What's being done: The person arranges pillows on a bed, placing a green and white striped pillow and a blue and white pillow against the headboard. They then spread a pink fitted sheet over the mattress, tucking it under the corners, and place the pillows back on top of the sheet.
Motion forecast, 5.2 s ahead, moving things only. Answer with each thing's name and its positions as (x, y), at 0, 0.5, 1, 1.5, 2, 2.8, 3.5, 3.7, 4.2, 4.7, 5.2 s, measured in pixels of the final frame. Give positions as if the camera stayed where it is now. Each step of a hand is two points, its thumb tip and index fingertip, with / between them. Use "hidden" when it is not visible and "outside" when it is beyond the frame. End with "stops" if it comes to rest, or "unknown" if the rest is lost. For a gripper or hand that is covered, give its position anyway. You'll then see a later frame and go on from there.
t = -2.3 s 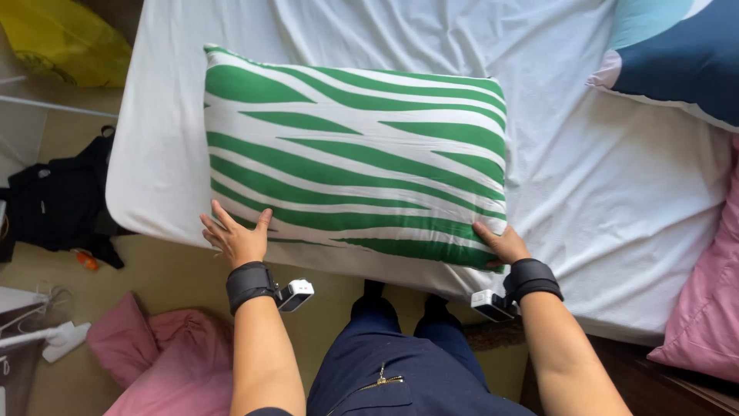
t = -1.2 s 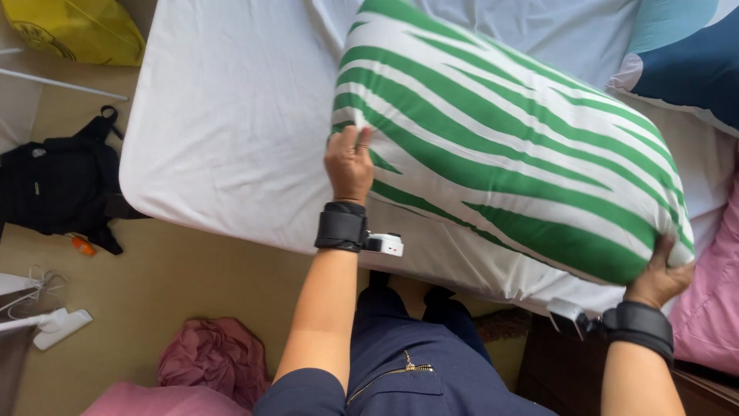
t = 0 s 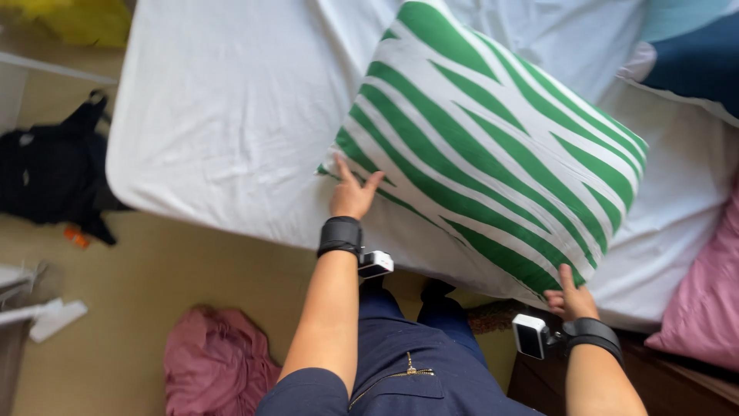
green and white striped pillow: (487, 150) (495, 151) (493, 152) (490, 152) (484, 153) (463, 163) (462, 163) (458, 166) (467, 164) (624, 184) (642, 222)
left hand: (381, 174)/(331, 153) (371, 180)/(352, 174) (384, 201)/(351, 178) (362, 185)/(318, 143) (362, 172)/(359, 168) (361, 171)/(355, 192) (401, 202)/(386, 222) (431, 233)/(408, 232) (440, 250)/(427, 234) (507, 211)/(512, 205) (555, 254)/(552, 210)
right hand: (564, 265)/(567, 283) (551, 266)/(565, 285) (562, 271)/(566, 279) (568, 276)/(578, 286) (562, 267)/(547, 288) (538, 318)/(540, 315) (581, 186)/(605, 157) (569, 170)/(590, 133) (580, 174)/(571, 166) (716, 277)/(711, 285) (707, 306)/(722, 299)

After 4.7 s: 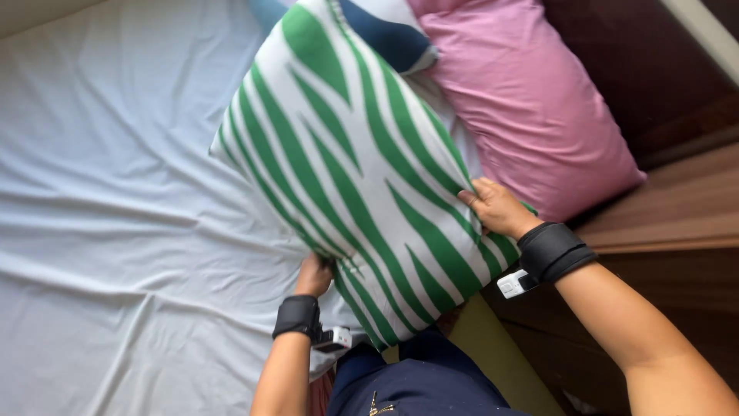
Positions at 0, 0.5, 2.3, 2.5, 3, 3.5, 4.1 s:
green and white striped pillow: (364, 179) (400, 187) (610, 62) (604, 57) (611, 56) (604, 55) (605, 44)
left hand: (329, 258)/(331, 248) (386, 257)/(358, 227) (540, 97)/(542, 74) (554, 111)/(546, 84) (562, 96)/(549, 93) (518, 39)/(483, 55) (577, 44)/(560, 38)
right hand: (455, 198)/(466, 201) (497, 203)/(508, 184) unknown

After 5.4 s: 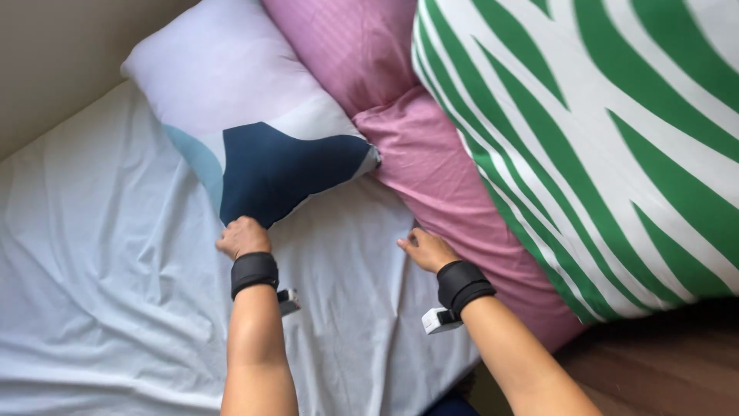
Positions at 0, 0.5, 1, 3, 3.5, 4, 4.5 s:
blue and white pillow: (248, 110) (263, 112) (255, 169) (362, 0) (363, 19) (357, 18) outside
pink pillow with faint stripes: (346, 46) (346, 46) (346, 46) (346, 46) (308, 53) (293, 53) (280, 36)
left hand: (260, 228)/(246, 225) (256, 236)/(241, 233) (244, 305)/(240, 308) (367, 71)/(329, 29) (368, 121)/(356, 127) (299, 119)/(301, 123) (362, 82)/(321, 38)
right hand: (400, 241)/(413, 239) (391, 220)/(402, 203) (386, 206)/(396, 209) outside outside outside (424, 72)/(418, 30)

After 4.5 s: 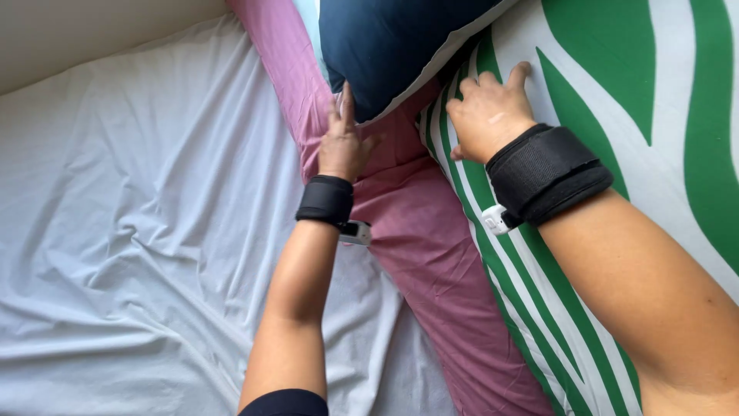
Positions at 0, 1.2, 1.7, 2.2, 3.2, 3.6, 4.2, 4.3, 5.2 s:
left hand: (379, 136)/(342, 82) outside outside outside outside outside outside outside outside
right hand: (455, 149)/(457, 101) (392, 397)/(392, 365) outside outside outside outside outside outside outside

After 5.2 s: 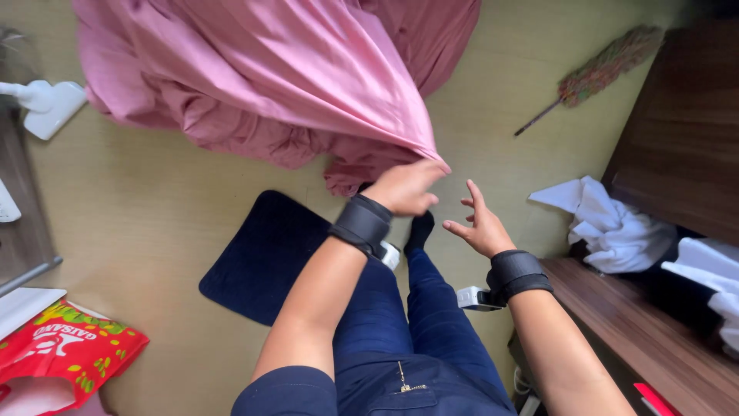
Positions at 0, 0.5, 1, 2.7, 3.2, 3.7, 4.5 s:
pink sheet: (300, 87) (411, 214) (540, 336) (722, 232) outside outside (634, 290)
left hand: (431, 202)/(445, 172) (444, 236)/(456, 205) (427, 226)/(430, 216) (548, 138)/(553, 129) unknown
right hand: (445, 225)/(471, 182) (532, 258)/(512, 241) outside/(726, 398) unknown

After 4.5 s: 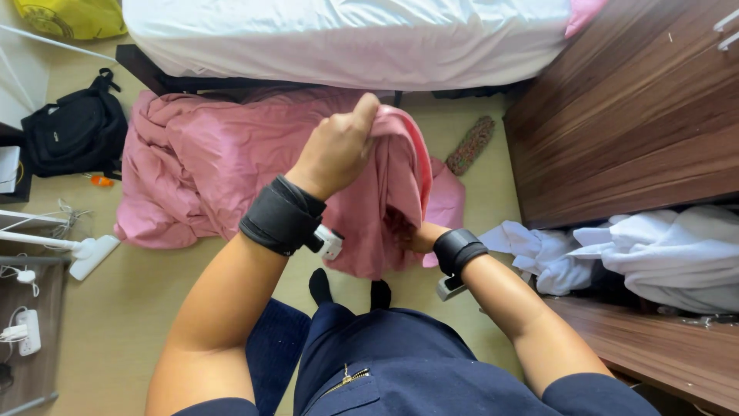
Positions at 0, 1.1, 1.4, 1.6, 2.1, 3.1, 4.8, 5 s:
pink sheet: (387, 191) (371, 191) (381, 176) (391, 183) (388, 166) (359, 155) (373, 236) (366, 250)
left hand: (381, 124)/(372, 113) (365, 209)/(349, 197) (340, 180)/(344, 158) (373, 195)/(364, 165) (333, 142)/(336, 132) (219, 78)/(223, 62) (344, 228)/(362, 220) (327, 240)/(334, 228)
right hand: (398, 246)/(392, 234) (366, 171)/(354, 146) (385, 163)/(397, 112) (396, 141)/(417, 97) (400, 142)/(421, 87) (416, 155)/(404, 120) (371, 233)/(356, 225) (385, 258)/(383, 244)

